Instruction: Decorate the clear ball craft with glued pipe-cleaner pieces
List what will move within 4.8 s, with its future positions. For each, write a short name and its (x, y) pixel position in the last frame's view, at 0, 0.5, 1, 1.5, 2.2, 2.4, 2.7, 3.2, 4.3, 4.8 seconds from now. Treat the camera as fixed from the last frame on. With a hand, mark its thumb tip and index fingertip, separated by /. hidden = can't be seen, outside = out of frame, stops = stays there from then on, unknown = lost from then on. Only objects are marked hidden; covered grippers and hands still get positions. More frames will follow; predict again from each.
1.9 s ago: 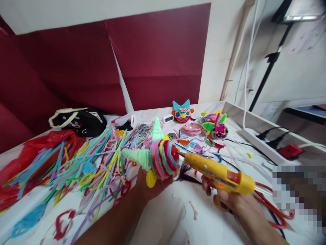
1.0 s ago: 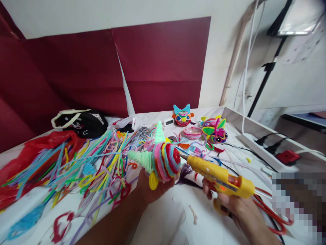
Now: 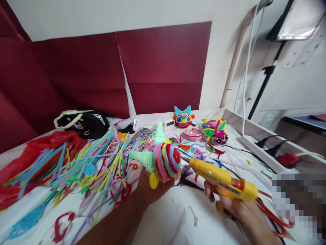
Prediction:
striped pipe-cleaner ball craft with mint horns: (165, 161) (162, 156) (155, 147) (157, 146) (159, 148) (159, 148) (157, 148) (157, 149) (167, 161) (168, 162)
yellow hot glue gun: (226, 184) (243, 197) (189, 239) stops
dark purple tassel: (186, 171) (186, 171) (186, 171) (186, 171) hidden hidden hidden (181, 177) (190, 175) (190, 177)
left hand: (160, 165)/(170, 162) (155, 159)/(166, 154) (149, 151)/(163, 145) (148, 150)/(162, 143) (150, 152)/(163, 144) (150, 152)/(162, 144) (150, 151)/(162, 143) (147, 151)/(159, 148) (161, 162)/(173, 159) (160, 163)/(174, 159)
right hand: (216, 193)/(204, 192) (226, 207)/(214, 191) outside/(184, 228) (216, 187)/(213, 191) (171, 186)/(174, 184) (172, 182)/(173, 182) (173, 181)/(173, 183) (180, 160)/(178, 159) (183, 157)/(184, 160) (181, 159)/(185, 160)

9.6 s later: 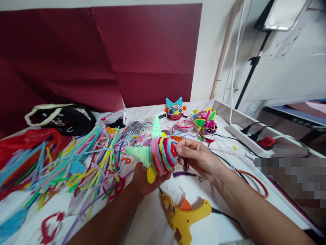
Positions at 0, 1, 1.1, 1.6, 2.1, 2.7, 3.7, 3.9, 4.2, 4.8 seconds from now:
dark purple tassel: (185, 165) (185, 165) (185, 165) (185, 165) (185, 165) (184, 165) (179, 164) stops

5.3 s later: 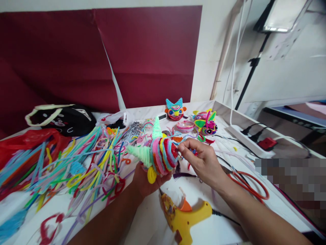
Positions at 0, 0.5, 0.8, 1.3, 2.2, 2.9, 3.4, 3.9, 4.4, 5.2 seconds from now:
striped pipe-cleaner ball craft with mint horns: (163, 155) (163, 156) (163, 155) (163, 156) (164, 157) (163, 156) (155, 150) (147, 141) (143, 138) (140, 130)
dark purple tassel: (178, 167) (179, 166) (179, 166) (178, 168) (179, 168) (179, 168) (173, 161) (164, 152) hidden hidden
left hand: (154, 158)/(168, 155) (154, 158)/(169, 154) (154, 158)/(168, 154) (153, 158)/(168, 154) (154, 158)/(167, 156) (154, 158)/(169, 156) (148, 150)/(161, 147) (137, 145)/(152, 137) (135, 143)/(145, 135) (132, 137)/(136, 126)
right hand: (181, 148)/(181, 155) (182, 148)/(181, 156) (181, 149)/(180, 156) (179, 149)/(181, 154) (179, 151)/(183, 154) (184, 144)/(184, 151) (180, 143)/(180, 146) (185, 150)/(187, 154) (182, 162)/(185, 168) (186, 164)/(185, 167)

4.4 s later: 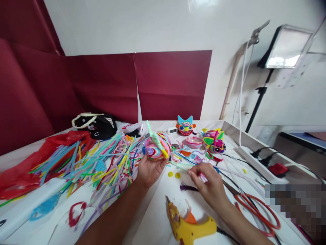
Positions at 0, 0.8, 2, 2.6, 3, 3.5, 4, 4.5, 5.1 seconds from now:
striped pipe-cleaner ball craft with mint horns: (157, 146) (157, 139) (158, 143) (159, 144) (160, 144) (164, 148) (162, 146) (161, 145) (164, 145)
left hand: (151, 150)/(160, 144) (150, 144)/(154, 136) (155, 149)/(151, 147) (155, 149)/(152, 147) (157, 150)/(153, 147) (161, 154)/(157, 147) (158, 152)/(156, 144) (156, 150)/(157, 146) (159, 150)/(160, 150)
right hand: (190, 172)/(193, 177) (193, 175)/(193, 176) (189, 180)/(187, 183) (186, 187)/(186, 190) (185, 195)/(195, 204) (194, 197)/(191, 198) (195, 183)/(196, 189) (195, 179)/(195, 184) (192, 170)/(190, 165)

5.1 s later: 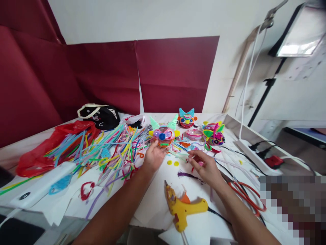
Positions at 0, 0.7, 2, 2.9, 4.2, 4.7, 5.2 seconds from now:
striped pipe-cleaner ball craft with mint horns: (164, 135) (169, 135) (167, 163) stops
left hand: (159, 140)/(160, 140) (162, 138)/(163, 137) (164, 168)/(162, 164) (162, 171)/(157, 165) (161, 169)/(156, 157) (160, 169)/(156, 156) (158, 168)/(156, 154)
right hand: (189, 159)/(188, 155) (177, 141)/(177, 137) (173, 170)/(176, 165) (173, 172)/(175, 163) (181, 170)/(181, 159) (175, 171)/(176, 161) (174, 173)/(176, 165)

